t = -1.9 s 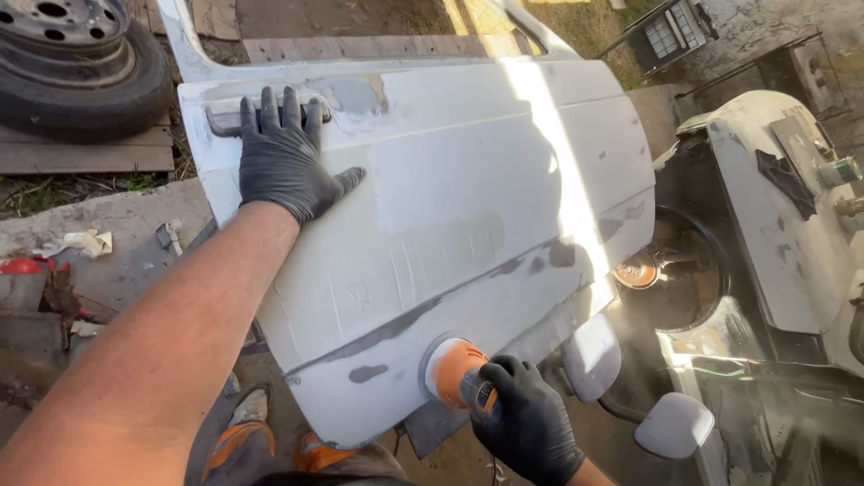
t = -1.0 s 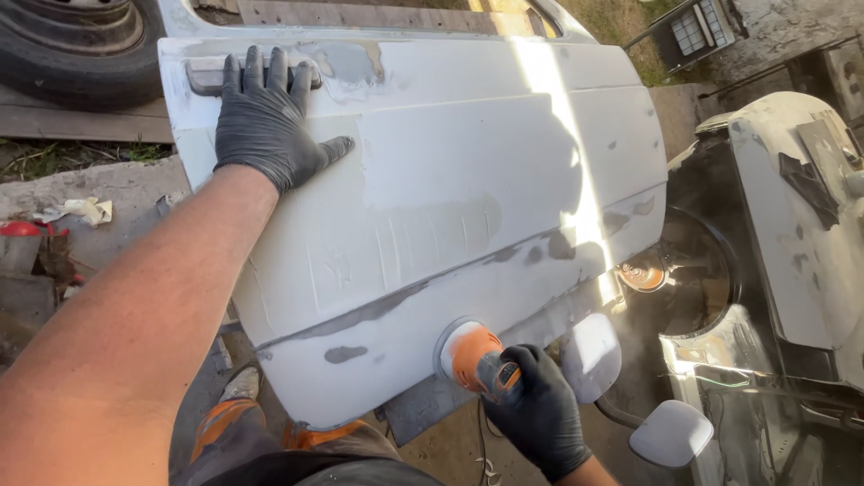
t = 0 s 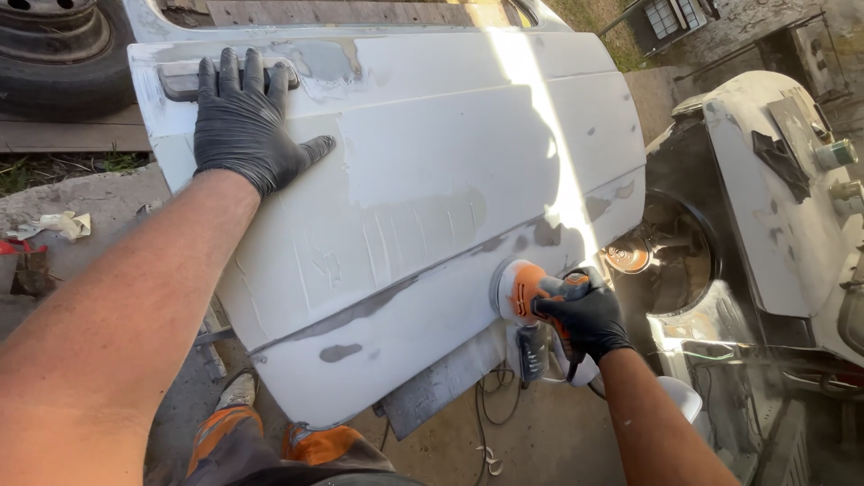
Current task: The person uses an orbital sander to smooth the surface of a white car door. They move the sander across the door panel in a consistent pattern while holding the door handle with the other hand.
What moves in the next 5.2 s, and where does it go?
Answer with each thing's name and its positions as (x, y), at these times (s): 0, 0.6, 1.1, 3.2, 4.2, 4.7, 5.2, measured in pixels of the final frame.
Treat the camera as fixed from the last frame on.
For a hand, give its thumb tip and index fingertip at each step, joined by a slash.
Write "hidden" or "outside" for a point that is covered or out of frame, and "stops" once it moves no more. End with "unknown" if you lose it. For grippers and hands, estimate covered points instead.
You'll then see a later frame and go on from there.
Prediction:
orange orbital sander: (529, 293) (494, 322) (444, 307) (529, 266) (472, 296) (460, 314) (479, 315)
right hand: (536, 306)/(559, 291) (501, 336)/(531, 317) (447, 330)/(480, 297) (576, 298)/(555, 282) (475, 311)/(505, 286) (463, 328)/(491, 306) (481, 330)/(511, 307)

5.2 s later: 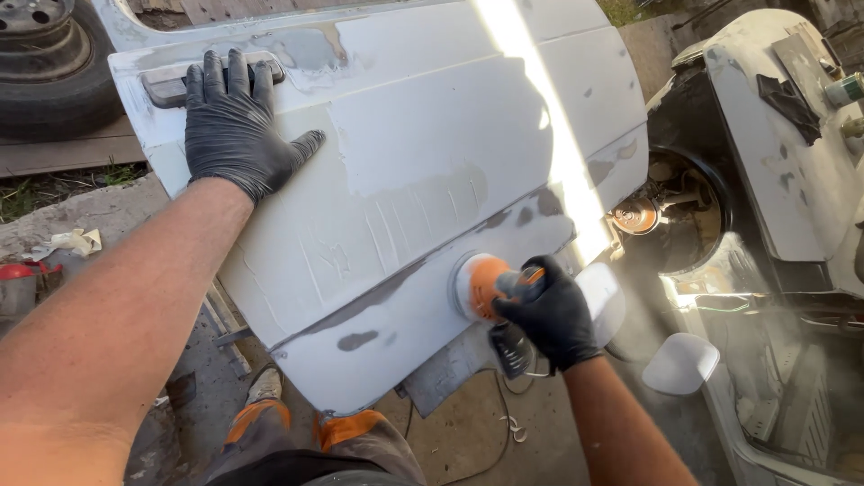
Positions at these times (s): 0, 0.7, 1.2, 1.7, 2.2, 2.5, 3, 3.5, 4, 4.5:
orange orbital sander: (491, 288) (440, 355) (526, 295) (493, 326) (446, 376) (479, 345) (453, 378) (548, 289) (415, 400) (507, 309)
right hand: (496, 302)/(523, 277) (440, 383)/(470, 352) (534, 311)/(563, 286) (494, 351)/(527, 321) (441, 412)/(483, 368) (480, 373)/(515, 345) (451, 414)/(493, 373) (561, 299)/(592, 288) (419, 435)/(457, 390) (513, 327)/(544, 289)

